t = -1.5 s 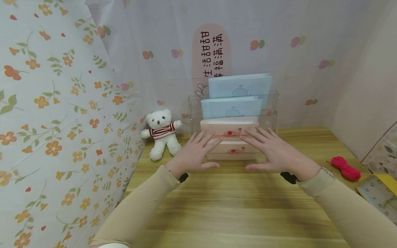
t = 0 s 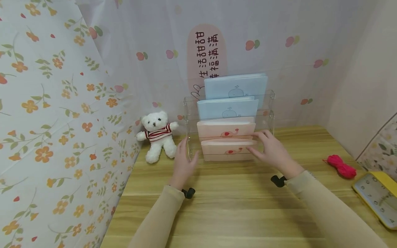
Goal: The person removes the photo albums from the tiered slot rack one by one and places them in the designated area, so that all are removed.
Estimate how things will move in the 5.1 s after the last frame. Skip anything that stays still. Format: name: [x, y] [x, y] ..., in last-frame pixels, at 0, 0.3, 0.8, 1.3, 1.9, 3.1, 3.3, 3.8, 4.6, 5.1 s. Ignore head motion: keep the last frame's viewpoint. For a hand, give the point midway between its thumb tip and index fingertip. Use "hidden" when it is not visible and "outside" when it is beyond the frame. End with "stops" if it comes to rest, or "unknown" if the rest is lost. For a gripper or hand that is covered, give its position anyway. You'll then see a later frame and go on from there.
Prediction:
pink elephant photo album: [227, 151] [227, 151] [227, 151] [226, 151] [227, 142] [229, 181] [230, 187] [230, 199] [234, 211] [234, 210]
right hand: [252, 142] [250, 141] [242, 142] [241, 143] [246, 136] [241, 166] [240, 172] [238, 183] [241, 195] [240, 193]

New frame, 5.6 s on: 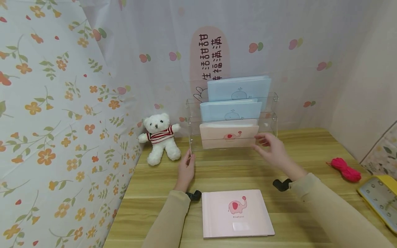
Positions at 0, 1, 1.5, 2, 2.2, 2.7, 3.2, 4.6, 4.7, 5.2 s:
pink elephant photo album: [229, 136] [229, 136] [229, 136] [225, 127] [224, 133] [229, 161] [231, 171] [233, 185] stops
right hand: [256, 143] [243, 124] [240, 128] [242, 120] [242, 124] [243, 150] [241, 158] [241, 174] stops

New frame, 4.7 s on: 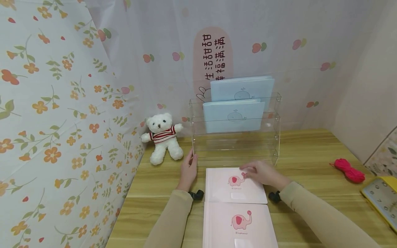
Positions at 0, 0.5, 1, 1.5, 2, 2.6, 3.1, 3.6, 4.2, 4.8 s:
blue whale photo album: [233, 116] [233, 116] [233, 116] [233, 116] [233, 116] [233, 116] [232, 117] [233, 114] [261, 110] [307, 132]
right hand: [244, 175] [244, 175] [252, 143] [266, 109] [257, 101] [249, 101] [246, 105] [249, 103] [289, 106] [343, 141]

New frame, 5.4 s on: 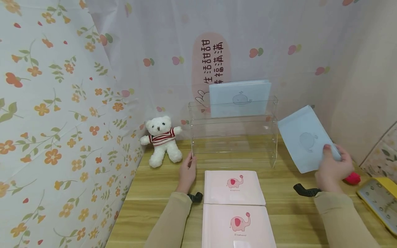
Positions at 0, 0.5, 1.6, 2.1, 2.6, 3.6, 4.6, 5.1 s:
blue whale photo album: [306, 139] [296, 147] [284, 150] stops
blue whale photo album: [239, 99] [239, 99] [239, 99] [239, 99] [239, 99] [237, 96] [271, 122] [286, 155]
right hand: [331, 143] [318, 146] [303, 157] [285, 110] [263, 81] [258, 83] [296, 113] [308, 145]

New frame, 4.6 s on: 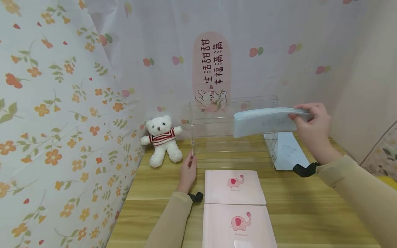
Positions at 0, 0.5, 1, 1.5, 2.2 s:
blue whale photo album: [270, 122] [285, 154] [302, 173] [303, 179] [303, 187]
right hand: [296, 112] [309, 144] [321, 160] [320, 165] [315, 172]

